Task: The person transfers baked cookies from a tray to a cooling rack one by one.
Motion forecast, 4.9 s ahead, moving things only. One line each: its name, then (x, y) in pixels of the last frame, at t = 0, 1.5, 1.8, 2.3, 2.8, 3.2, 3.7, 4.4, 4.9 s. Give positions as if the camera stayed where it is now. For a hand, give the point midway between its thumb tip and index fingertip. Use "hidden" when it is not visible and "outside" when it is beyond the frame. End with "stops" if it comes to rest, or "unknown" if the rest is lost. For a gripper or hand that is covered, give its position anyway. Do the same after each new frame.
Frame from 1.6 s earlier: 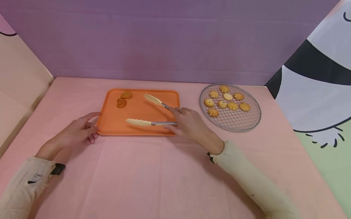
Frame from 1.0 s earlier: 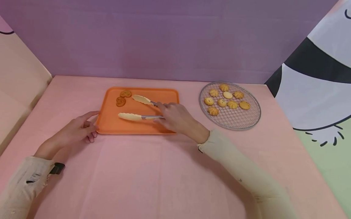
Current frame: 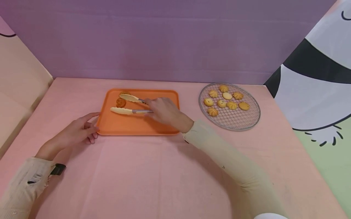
metal tongs with cream tips: (138, 106) (143, 105) (148, 105) (155, 108) (164, 112) (175, 114) (190, 117) (188, 120) (185, 121)
dark brown pretzel-shaped cookie: (121, 103) (125, 101) (130, 100) (136, 103) (144, 106) (155, 107) (168, 116) stops
right hand: (154, 111) (159, 110) (164, 109) (171, 113) (181, 118) (191, 121) (205, 125) (203, 126) (200, 127)

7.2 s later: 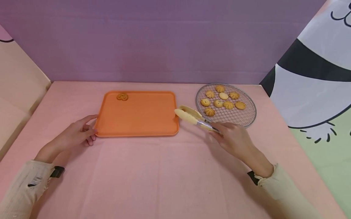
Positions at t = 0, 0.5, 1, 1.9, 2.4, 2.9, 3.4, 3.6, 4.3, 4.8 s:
metal tongs with cream tips: (200, 121) (215, 117) (242, 115) (245, 126) (247, 121) (232, 120) (208, 116) (198, 115) (170, 111) (157, 108)
dark brown pretzel-shaped cookie: (183, 113) (195, 106) (220, 104) (224, 117) stops
right hand: (215, 129) (230, 125) (254, 125) (258, 135) (259, 131) (246, 128) (223, 124) (214, 122) (185, 114) (173, 112)

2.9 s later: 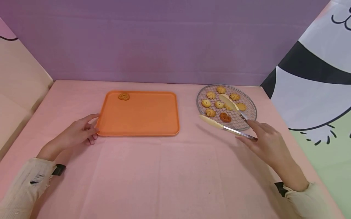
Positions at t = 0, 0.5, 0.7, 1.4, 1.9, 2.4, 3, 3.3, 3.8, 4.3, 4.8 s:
metal tongs with cream tips: (233, 120) (209, 117) (199, 115) (171, 111) (159, 107) (153, 104) (139, 104) (135, 103) (138, 102) (141, 103) (145, 103)
right hand: (246, 128) (224, 124) (215, 122) (186, 114) (174, 112) (168, 109) (156, 111) (152, 111) (154, 109) (157, 109) (162, 109)

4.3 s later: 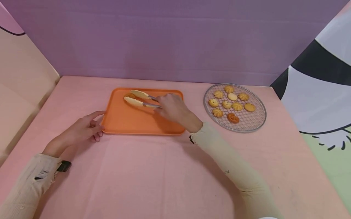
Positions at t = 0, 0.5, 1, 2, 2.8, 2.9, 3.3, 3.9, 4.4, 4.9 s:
metal tongs with cream tips: (148, 101) (151, 101) (156, 102) (169, 109) (192, 114) (197, 114) (219, 116) (254, 125) (267, 130) (268, 130)
golden pretzel-shaped cookie: (131, 97) (133, 96) (136, 97) (148, 102) (170, 104) (174, 104) (196, 103) (232, 108) (246, 115) (245, 117)
right hand: (164, 108) (169, 108) (173, 109) (186, 115) (208, 120) (212, 121) (232, 125) (266, 136) (279, 142) (280, 143)

